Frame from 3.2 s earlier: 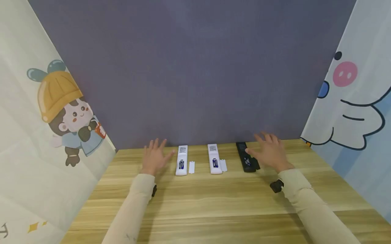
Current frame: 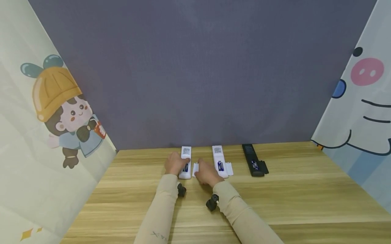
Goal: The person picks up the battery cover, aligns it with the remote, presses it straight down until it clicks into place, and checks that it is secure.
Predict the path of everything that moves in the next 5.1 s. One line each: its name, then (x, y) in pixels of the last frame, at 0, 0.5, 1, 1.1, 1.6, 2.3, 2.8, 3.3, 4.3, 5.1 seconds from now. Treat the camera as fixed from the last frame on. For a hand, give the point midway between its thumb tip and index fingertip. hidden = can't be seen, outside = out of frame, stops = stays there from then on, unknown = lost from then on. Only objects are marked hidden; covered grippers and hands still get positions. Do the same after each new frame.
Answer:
white battery cover: (195, 169) (196, 169) (195, 170) (195, 169) (195, 168) (191, 164) (190, 162) stops
right hand: (198, 168) (200, 167) (199, 168) (199, 168) (200, 166) (197, 162) (196, 160) (194, 159) (192, 160) (191, 161)

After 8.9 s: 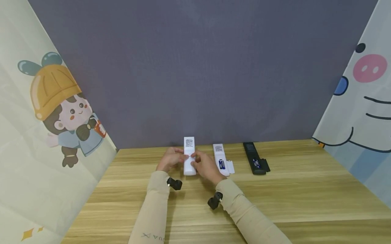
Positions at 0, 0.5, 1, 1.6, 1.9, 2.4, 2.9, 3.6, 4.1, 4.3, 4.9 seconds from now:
white remote control: (221, 159) (221, 159) (221, 159) (221, 159) (221, 159) (221, 159) (221, 159) (221, 159) (221, 159) (221, 159) (226, 151)
left hand: (188, 156) (187, 157) (187, 160) (186, 161) (185, 161) (184, 162) (183, 163) (196, 150) (211, 154) (216, 157) (222, 154)
right hand: (192, 161) (191, 164) (191, 165) (190, 168) (190, 168) (190, 168) (190, 169) (208, 155) (230, 152) (233, 156) (234, 158)

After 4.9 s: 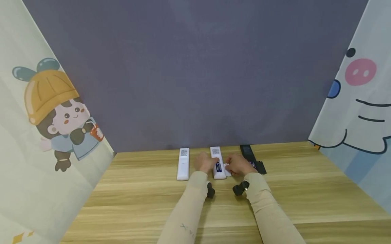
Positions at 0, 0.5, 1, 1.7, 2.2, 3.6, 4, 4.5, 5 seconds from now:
white battery cover: (227, 170) (227, 170) (227, 170) (227, 170) (227, 173) (226, 172) (227, 166) (227, 161) (224, 161)
right hand: (229, 168) (229, 169) (230, 169) (229, 169) (229, 172) (229, 169) (231, 162) (231, 157) (228, 156)

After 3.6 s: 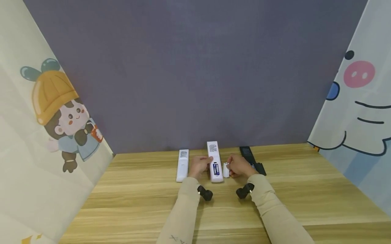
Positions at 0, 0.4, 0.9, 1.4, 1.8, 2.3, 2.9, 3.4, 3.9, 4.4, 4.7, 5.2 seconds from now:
white battery cover: (226, 170) (227, 164) (227, 159) (224, 159) (222, 157) (219, 162) stops
right hand: (230, 167) (231, 160) (231, 155) (229, 154) (227, 152) (224, 157) stops

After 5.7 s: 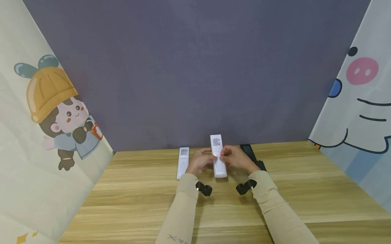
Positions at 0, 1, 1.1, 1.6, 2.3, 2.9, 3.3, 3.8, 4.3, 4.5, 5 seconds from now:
right hand: (224, 158) (224, 159) (224, 159) (224, 159) (224, 159) (224, 152) (224, 150) (224, 154) stops

